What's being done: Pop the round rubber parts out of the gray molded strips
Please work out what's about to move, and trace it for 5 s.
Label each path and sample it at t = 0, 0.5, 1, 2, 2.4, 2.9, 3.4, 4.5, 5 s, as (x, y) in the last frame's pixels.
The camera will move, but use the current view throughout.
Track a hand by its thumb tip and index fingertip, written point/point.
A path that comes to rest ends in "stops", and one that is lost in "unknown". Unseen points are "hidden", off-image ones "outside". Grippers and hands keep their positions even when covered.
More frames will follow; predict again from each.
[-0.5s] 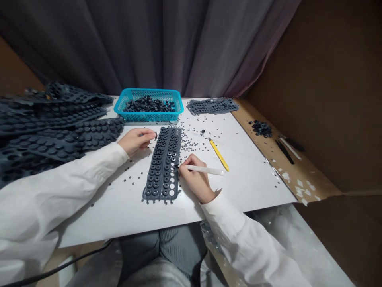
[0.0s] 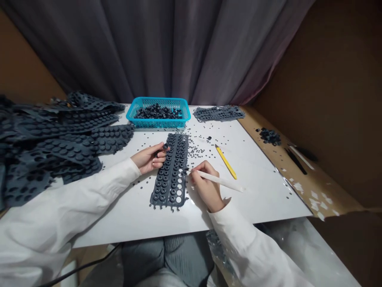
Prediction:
white craft knife: (216, 179) (213, 175) (209, 173) (209, 175) (215, 174) (213, 162) (211, 163) (212, 159) (211, 159)
small round dark rubber part: hidden hidden (184, 166) (177, 152) (174, 147) (168, 152) hidden hidden hidden
small round dark rubber part: hidden hidden hidden hidden hidden hidden (185, 161) (175, 143) (181, 148)
left hand: (164, 145)/(168, 150) (169, 104)/(163, 96) (181, 166)/(184, 165) (182, 154)/(181, 156) (175, 147)/(175, 146) (170, 151)/(174, 145) (183, 162)/(185, 162) (179, 140)/(180, 141) (183, 144)/(188, 145)
right hand: (193, 170)/(195, 174) (194, 169)/(195, 172) (193, 168)/(193, 171) (193, 169)/(193, 172) (194, 167)/(195, 169) (195, 159)/(197, 160) (193, 161)/(196, 163) (195, 156)/(196, 157) (194, 156)/(195, 158)

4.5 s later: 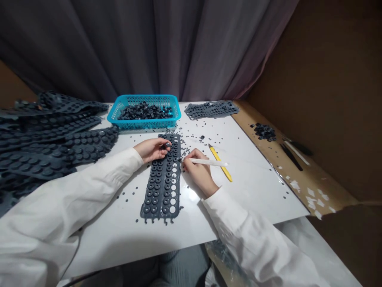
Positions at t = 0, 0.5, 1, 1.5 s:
small round dark rubber part: (164, 147) (170, 152) (166, 149) hidden
left hand: (168, 143)/(169, 143) (173, 147)/(179, 147) (173, 146)/(175, 148) (175, 161)/(176, 161)

